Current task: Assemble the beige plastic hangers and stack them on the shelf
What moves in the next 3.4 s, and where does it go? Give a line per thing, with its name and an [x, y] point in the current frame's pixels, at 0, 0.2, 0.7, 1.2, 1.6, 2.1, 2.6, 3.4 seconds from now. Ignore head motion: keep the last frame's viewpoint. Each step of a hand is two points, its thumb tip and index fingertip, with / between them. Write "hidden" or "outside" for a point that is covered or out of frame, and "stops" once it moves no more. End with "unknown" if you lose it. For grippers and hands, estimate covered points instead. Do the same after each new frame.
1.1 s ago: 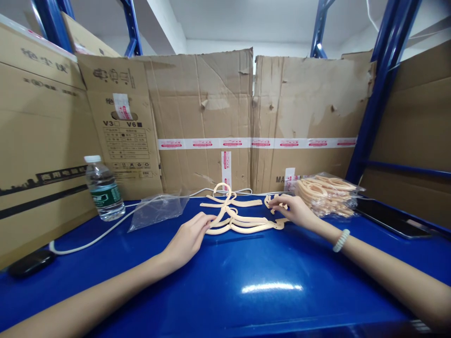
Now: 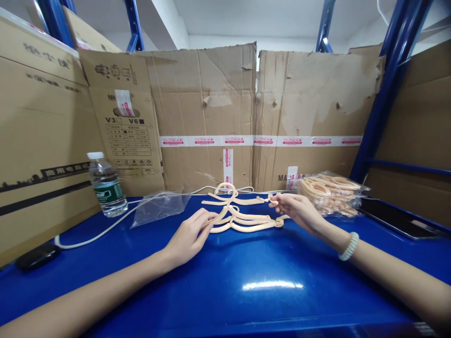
beige plastic hanger: [229, 206] [228, 205] [230, 207] [232, 209] [232, 209] [232, 207] [229, 202] [232, 221]
small beige hanger end hook: [268, 199] [267, 198] [279, 200] [276, 203] [277, 203] [279, 202] [280, 198] [285, 220]
left hand: [212, 222]/[220, 218] [211, 223]/[219, 218] [211, 222]/[219, 218] [211, 223]/[221, 218] [212, 224]/[222, 220] [212, 225]/[222, 221] [214, 224]/[222, 219] [206, 230]/[206, 235]
right hand: [278, 197]/[272, 199] [273, 206]/[272, 204] [273, 210]/[274, 208] [270, 213]/[274, 215] [269, 215]/[276, 216] [268, 216]/[276, 215] [269, 210]/[274, 210] [291, 228]/[292, 226]

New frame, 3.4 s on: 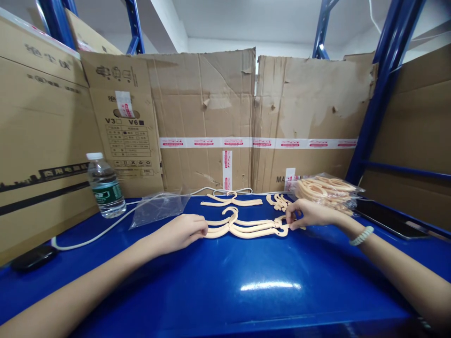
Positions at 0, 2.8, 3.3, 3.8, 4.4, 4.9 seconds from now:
left hand: [206, 231]/[205, 236] [208, 230]/[207, 231] [209, 232]/[208, 232] [208, 232]/[213, 220] [206, 226]/[213, 219] [207, 229]/[216, 220]

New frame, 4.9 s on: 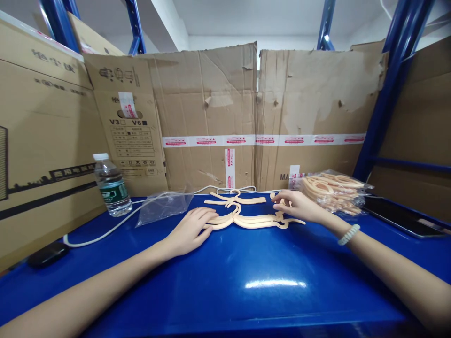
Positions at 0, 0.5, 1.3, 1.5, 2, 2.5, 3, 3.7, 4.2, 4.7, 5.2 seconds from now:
beige plastic hanger: [235, 199] [235, 199] [235, 199] [234, 197] [251, 184] [237, 206] [233, 204] stops
left hand: [210, 227]/[220, 218] [210, 223]/[219, 220] [207, 221]/[217, 221] [207, 221]/[217, 221] [206, 213]/[214, 200] [215, 221]/[224, 219] [215, 220]/[223, 216] stops
right hand: [274, 205]/[272, 204] [281, 199]/[273, 197] [260, 202]/[258, 202] [261, 203]/[259, 202] [277, 201]/[278, 201] [268, 212]/[269, 213] [284, 202]/[278, 205] [277, 199]/[272, 200] [283, 191]/[279, 188] [275, 204]/[275, 189] [274, 206]/[277, 210]

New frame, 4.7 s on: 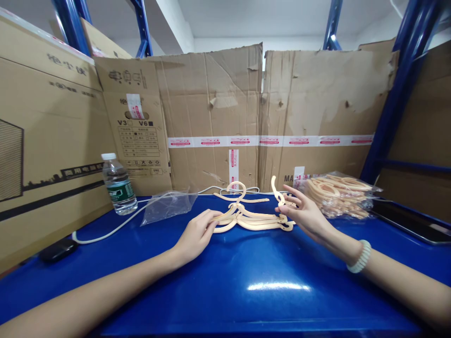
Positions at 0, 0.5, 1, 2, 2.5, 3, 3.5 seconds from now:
beige plastic hanger: [238, 206] [238, 205] [240, 207] [239, 207] [239, 206] [235, 200] [237, 221]
small beige hanger end hook: [278, 193] [288, 202] [286, 204] [284, 201] [285, 199] [293, 188] [294, 226]
left hand: [218, 220]/[226, 217] [217, 219]/[224, 217] [217, 220]/[225, 218] [216, 219]/[224, 217] [217, 220]/[225, 217] [219, 218]/[222, 215] [212, 227]/[211, 230]
right hand: [279, 206]/[279, 191] [278, 207]/[281, 212] [276, 215]/[283, 214] [277, 211]/[283, 214] [276, 210]/[281, 213] [286, 193]/[284, 193] [297, 226]/[296, 224]

